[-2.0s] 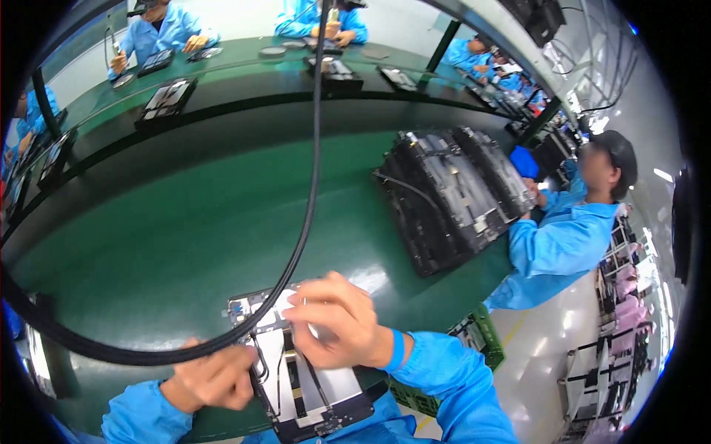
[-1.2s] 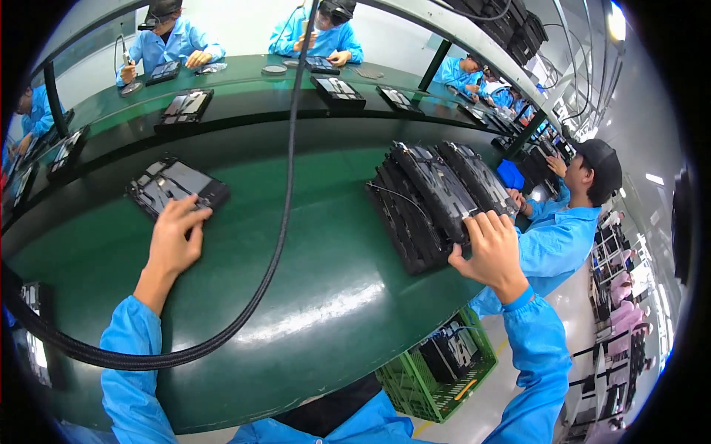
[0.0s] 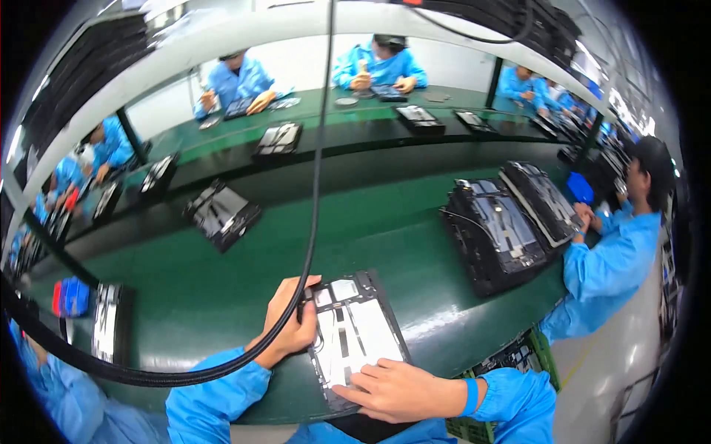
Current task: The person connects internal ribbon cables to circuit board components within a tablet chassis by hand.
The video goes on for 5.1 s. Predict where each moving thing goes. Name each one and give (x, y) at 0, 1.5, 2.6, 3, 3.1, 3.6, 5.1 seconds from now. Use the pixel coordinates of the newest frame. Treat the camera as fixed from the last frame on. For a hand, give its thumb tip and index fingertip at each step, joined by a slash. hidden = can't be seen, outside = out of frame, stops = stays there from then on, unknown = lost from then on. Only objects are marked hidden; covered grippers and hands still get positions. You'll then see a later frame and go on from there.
open black tablet chassis with silver panel and ribbon cables: (355, 335) (346, 341) (357, 335) (364, 336) (365, 336) (363, 336) (362, 320)
left hand: (310, 304)/(318, 280) (315, 350)/(330, 303) (322, 344)/(350, 294) (326, 338)/(348, 285) (327, 338)/(348, 285) (325, 336)/(344, 281) (328, 352)/(335, 341)
right hand: (364, 406)/(345, 387) (347, 318)/(354, 314) (358, 315)/(362, 314) (362, 314)/(370, 309) (361, 314)/(368, 308) (353, 309)/(363, 306) (380, 340)/(397, 332)

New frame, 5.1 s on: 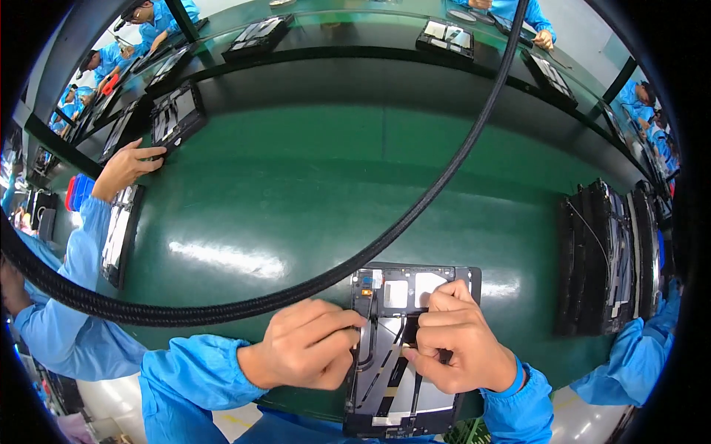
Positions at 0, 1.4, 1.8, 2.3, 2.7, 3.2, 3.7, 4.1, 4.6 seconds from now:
left hand: (338, 343)/(353, 336) (398, 367)/(415, 361) (409, 363)/(417, 356) (414, 349)/(417, 349) (413, 351)/(417, 349) (420, 356)/(429, 342) (420, 353)/(426, 342) (417, 348)/(432, 332) (415, 345)/(430, 333)
right hand: (415, 354)/(442, 357) (456, 311)/(474, 310) (458, 311)/(474, 310) (462, 311)/(477, 312) (461, 314)/(478, 314) (461, 309)/(475, 312) (445, 290)/(452, 284) (428, 294)/(435, 285) (423, 293)/(429, 285)

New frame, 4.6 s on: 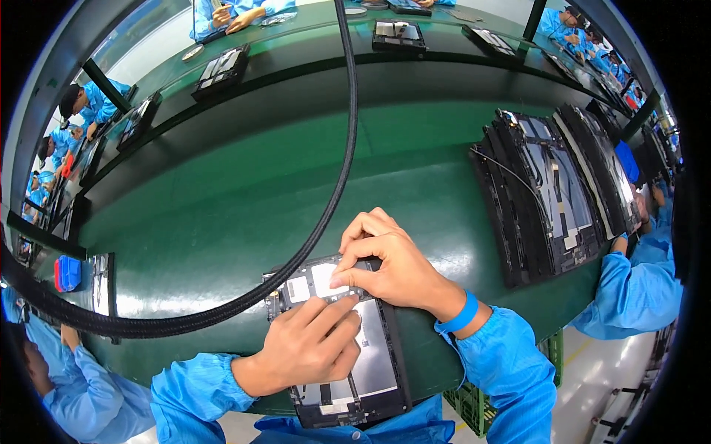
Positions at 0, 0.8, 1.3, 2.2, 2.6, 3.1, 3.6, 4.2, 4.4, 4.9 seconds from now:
left hand: (342, 334)/(350, 320) (348, 339)/(351, 320) (349, 326)/(352, 313) (287, 394)/(285, 391) (291, 394)/(284, 392) (293, 403)/(287, 395) (287, 399)/(285, 391) (284, 393)/(281, 385) (279, 384)/(276, 377) (276, 375)/(271, 370)
right hand: (334, 284)/(338, 275) (375, 293)/(335, 221) (374, 288)/(328, 232) (316, 372)/(307, 367) (319, 369)/(306, 368) (327, 364)/(305, 360) (310, 350)/(298, 345) (311, 350)/(298, 341) (310, 350)/(298, 341) (319, 347)/(302, 339)

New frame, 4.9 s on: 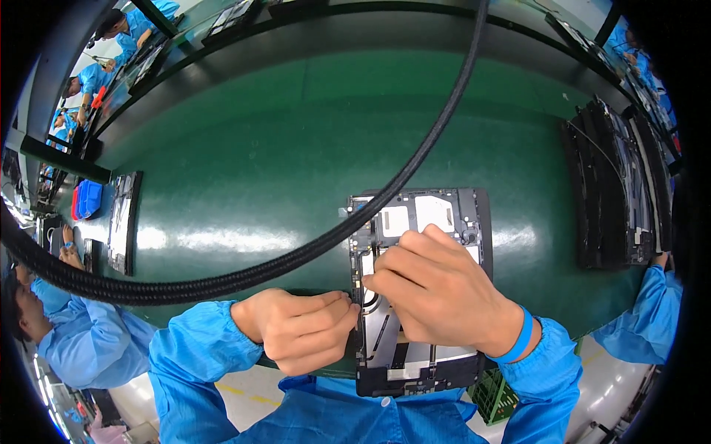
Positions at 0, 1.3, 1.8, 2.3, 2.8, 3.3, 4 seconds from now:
open black tablet chassis with silver panel and ribbon cables: (420, 292) (424, 290) (424, 292) (422, 293) (422, 292) (415, 241) (275, 48)
left hand: (337, 329)/(331, 322) (333, 288)/(328, 282) (327, 281)/(334, 272) (326, 280)/(329, 272) (328, 283)/(342, 266) (393, 346)/(444, 321) (272, 98)/(277, 65)
right hand: (397, 298)/(386, 287) (376, 243)/(378, 235) (382, 240)/(380, 227) (381, 239)/(381, 228) (378, 228)/(376, 201) (484, 217)/(484, 186) (611, 255)/(634, 217)

